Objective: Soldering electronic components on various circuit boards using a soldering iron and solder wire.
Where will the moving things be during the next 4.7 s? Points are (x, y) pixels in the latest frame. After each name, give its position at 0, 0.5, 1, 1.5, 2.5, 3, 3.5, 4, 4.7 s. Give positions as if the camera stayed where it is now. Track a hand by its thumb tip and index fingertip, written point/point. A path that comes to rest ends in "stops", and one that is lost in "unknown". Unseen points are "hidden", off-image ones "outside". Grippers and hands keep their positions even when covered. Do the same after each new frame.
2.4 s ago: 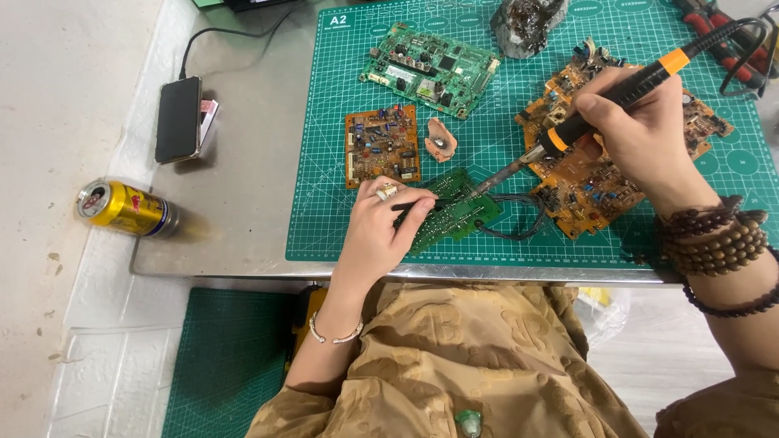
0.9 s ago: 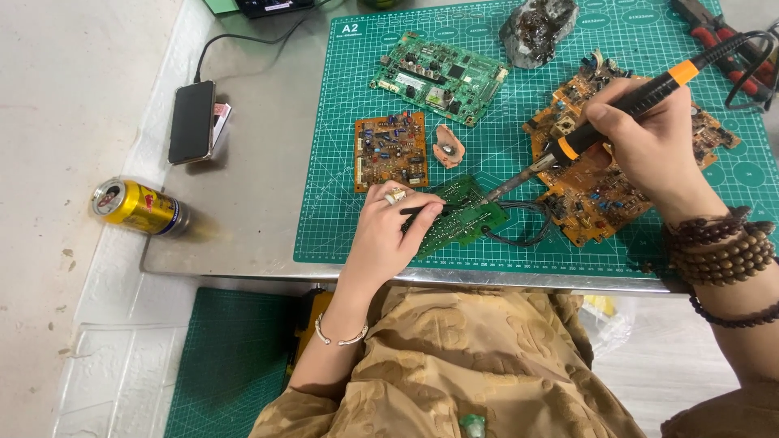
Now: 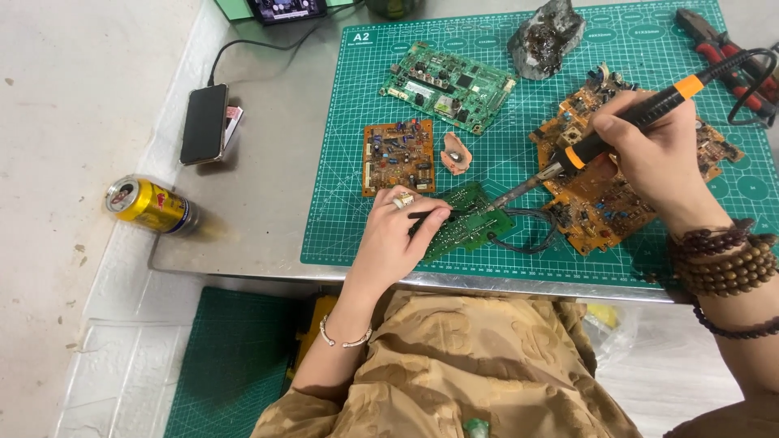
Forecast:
black and orange soldering iron: (600, 137) (600, 138) (603, 137) (602, 137) (604, 135) (668, 62) (696, 21) (681, 16) (694, 13)
right hand: (598, 115)/(593, 134) (600, 116)/(590, 132) (596, 114)/(592, 133) (597, 116)/(591, 135) (599, 115)/(591, 134) (683, 41)/(663, 54) outside/(704, 13) outside/(671, 19) outside/(695, 8)

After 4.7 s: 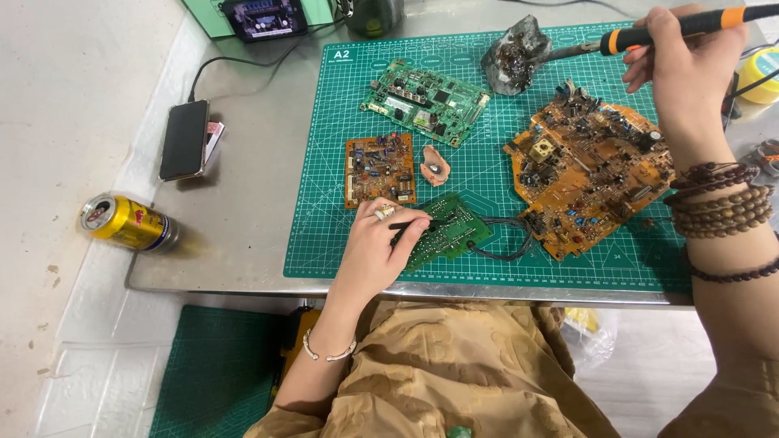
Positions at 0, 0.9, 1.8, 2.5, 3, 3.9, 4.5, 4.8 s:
black and orange soldering iron: (646, 35) (626, 30) (654, 64) (556, 139) stops
right hand: (657, 9)/(647, 31) (625, 8)/(619, 27) (676, 29)/(671, 53) (550, 111)/(544, 135) stops

